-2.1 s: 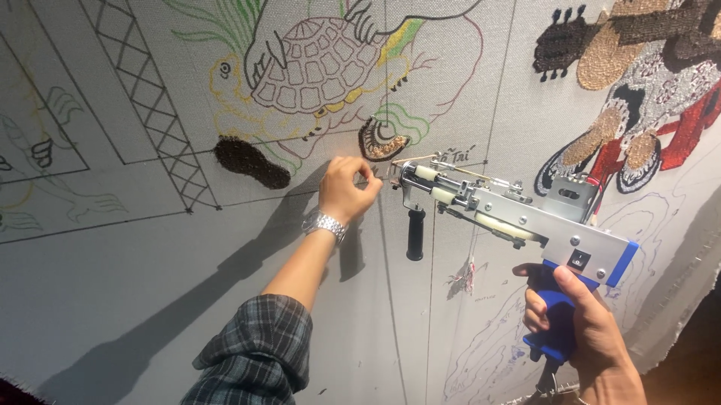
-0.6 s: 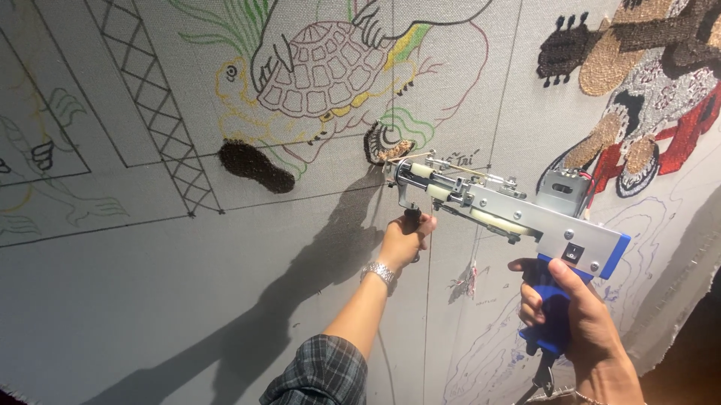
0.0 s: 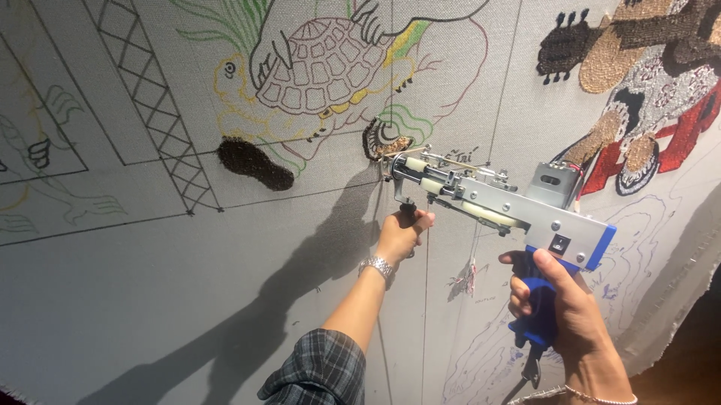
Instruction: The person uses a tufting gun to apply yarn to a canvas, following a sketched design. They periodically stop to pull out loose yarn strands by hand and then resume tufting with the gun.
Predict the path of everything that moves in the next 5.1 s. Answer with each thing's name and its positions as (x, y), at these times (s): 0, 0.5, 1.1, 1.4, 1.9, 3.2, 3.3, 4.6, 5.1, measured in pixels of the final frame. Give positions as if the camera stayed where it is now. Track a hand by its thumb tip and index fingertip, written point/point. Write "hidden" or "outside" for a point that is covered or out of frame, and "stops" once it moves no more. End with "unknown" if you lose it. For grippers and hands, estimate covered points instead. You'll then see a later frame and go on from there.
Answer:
silver and blue tufting gun: (507, 208) (476, 209) (471, 214) (468, 210) (467, 207) (522, 218) (529, 219) (515, 211) (510, 209)
left hand: (433, 216)/(427, 221) (416, 209)/(407, 214) (394, 207)/(392, 219) (392, 206)/(389, 218) (392, 204)/(389, 214) (430, 222)/(437, 202) (441, 215)/(443, 208) (429, 220)/(432, 225) (430, 220)/(429, 224)
right hand: (540, 253)/(505, 261) (483, 254)/(476, 259) (476, 255)/(466, 263) (472, 253)/(463, 265) (471, 251)/(461, 265) (558, 267)/(517, 273) (565, 268)/(520, 273) (552, 260)/(509, 270) (544, 257)/(505, 266)

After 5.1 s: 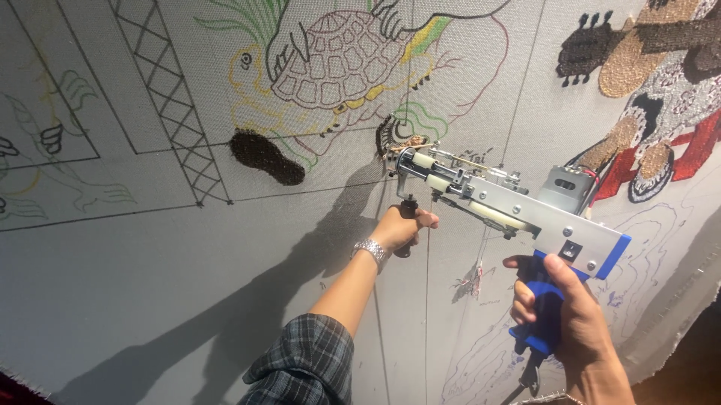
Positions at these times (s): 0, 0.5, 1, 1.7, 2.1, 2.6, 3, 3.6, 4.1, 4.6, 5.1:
silver and blue tufting gun: (517, 209) (472, 203) (467, 203) (469, 202) (493, 204) (538, 211) (519, 213) (515, 212) (493, 208) (470, 205) (473, 203)
left hand: (435, 218)/(433, 222) (405, 196)/(397, 206) (394, 193)/(385, 210) (394, 189)/(384, 210) (409, 200)/(409, 201) (452, 208)/(450, 212) (442, 215)/(439, 217) (441, 215)/(438, 218) (426, 202)/(421, 206) (402, 194)/(398, 199) (404, 190)/(397, 199)
right hand: (551, 258)/(510, 266) (480, 248)/(464, 255) (472, 244)/(459, 257) (474, 246)/(458, 258) (509, 250)/(482, 257) (578, 267)/(529, 269) (553, 262)/(512, 268) (547, 261)/(507, 269) (508, 256)/(486, 261) (468, 253)/(459, 261) (471, 251)/(462, 260)

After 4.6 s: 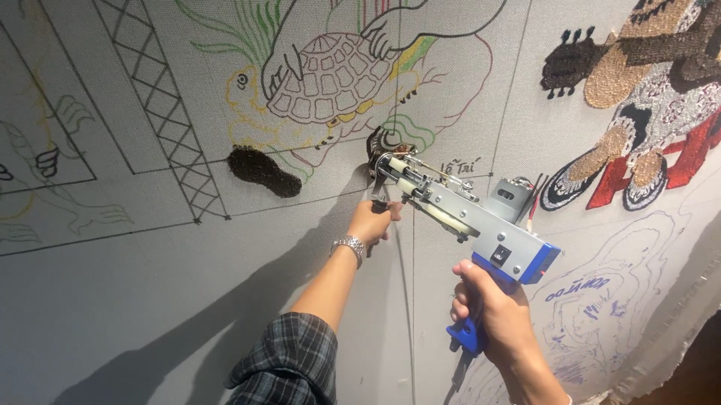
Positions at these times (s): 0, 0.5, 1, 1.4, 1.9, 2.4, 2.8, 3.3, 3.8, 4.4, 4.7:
silver and blue tufting gun: (469, 216) (471, 214) (474, 213) (496, 216) (542, 222) (519, 224) (509, 220) (463, 213) (469, 212) (475, 214) (477, 214)
left hand: (401, 206)/(399, 211) (403, 202)/(397, 211) (404, 202)/(399, 207) (417, 211)/(419, 204) (451, 215)/(455, 218) (444, 220)/(437, 224) (435, 217)/(427, 218) (405, 202)/(400, 209) (394, 202)/(388, 214) stops
right hand: (467, 264)/(458, 273) (469, 262)/(461, 272) (473, 261)/(465, 271) (503, 269)/(482, 270) (569, 281)/(536, 283) (545, 278)/(512, 280) (532, 273)/(501, 275) (467, 261)/(461, 265) (472, 255)/(460, 266) (478, 259)/(463, 270) (482, 257)/(465, 269)

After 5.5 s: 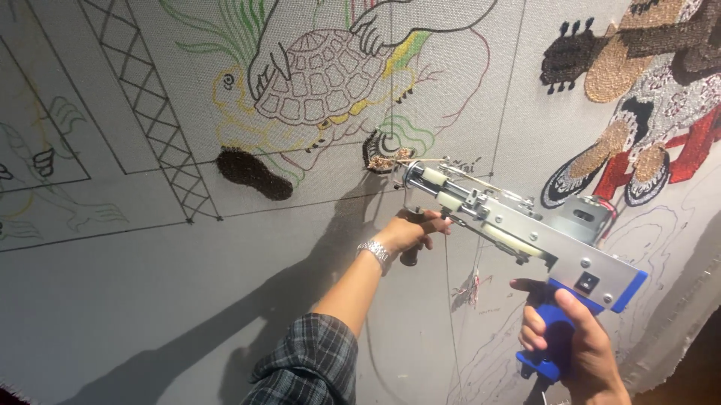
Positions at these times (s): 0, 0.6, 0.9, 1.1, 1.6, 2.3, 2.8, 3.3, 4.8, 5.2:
silver and blue tufting gun: (532, 234) (480, 246) (382, 256) (360, 272) (351, 287) (347, 287) (344, 288) (348, 290) (346, 292) (349, 296)
left hand: (449, 223)/(449, 227) (398, 250)/(402, 254) (333, 290)/(340, 288) (319, 309)/(327, 308) (311, 325)/(314, 325) (311, 326)/(311, 321) (309, 326)/(310, 322) (310, 325)/(312, 319) (310, 330)/(310, 323) (313, 336)/(310, 329)
right hand: (563, 294)/(518, 286) (543, 281)/(498, 284) (469, 213)/(452, 209) (422, 192)/(423, 186) (379, 159)/(383, 157) (365, 172)/(371, 160) (369, 165)/(373, 161) (371, 171)/(377, 163) (376, 175)/(386, 175) (373, 169)/(380, 171)

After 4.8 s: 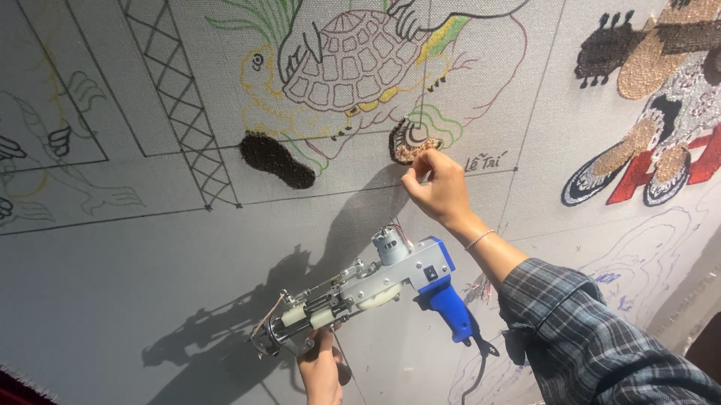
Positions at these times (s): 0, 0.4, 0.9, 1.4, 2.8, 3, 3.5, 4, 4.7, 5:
silver and blue tufting gun: (365, 290) (366, 294) (370, 294) (371, 295) (368, 298) (368, 299) (370, 296) (372, 298) (393, 283) (406, 271)
left hand: (327, 328)/(327, 321) (330, 334)/(325, 327) (332, 328)/(333, 323) (332, 334)/(329, 329) (328, 337)/(327, 333) (328, 336)/(328, 332) (333, 334)/(336, 328) (334, 334)/(331, 329) (346, 321)/(347, 314) (353, 306)/(357, 301)
right hand: (407, 170)/(418, 170) (404, 163)/(411, 166) (411, 165)/(414, 159) (407, 154)/(413, 154) (401, 158)/(406, 157) (405, 157)/(411, 158) (431, 159)/(436, 158) (413, 154)/(418, 147) (462, 242)/(455, 237) (516, 265)/(463, 293)

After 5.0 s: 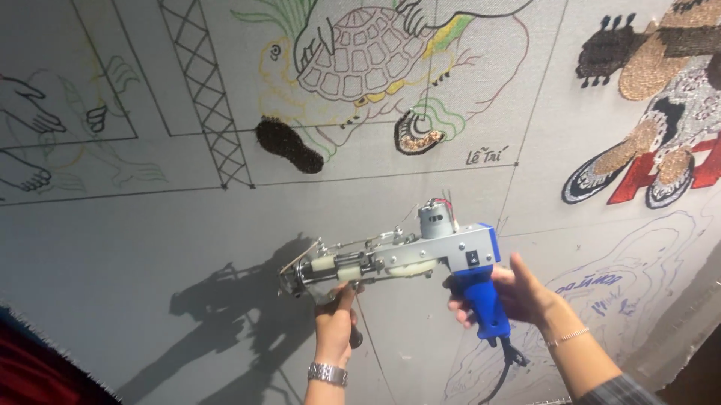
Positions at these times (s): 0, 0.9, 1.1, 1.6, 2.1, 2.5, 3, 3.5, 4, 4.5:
silver and blue tufting gun: (400, 256) (538, 228) (555, 219) (556, 207) (548, 202) (526, 197) (493, 202) stops
left hand: (350, 288)/(355, 284) (450, 228)/(445, 235) (462, 213)/(456, 223) (464, 200)/(457, 212) (459, 197)/(452, 208) (451, 191)/(443, 202) (435, 185)/(430, 197) (420, 189)/(410, 199) stops
right hand: (501, 251)/(452, 277) (574, 271)/(552, 282) (585, 265)/(561, 274) (582, 250)/(558, 261) (574, 244)/(551, 256) (547, 241)/(529, 251) (497, 246)/(501, 253) (499, 242)/(480, 255) stops

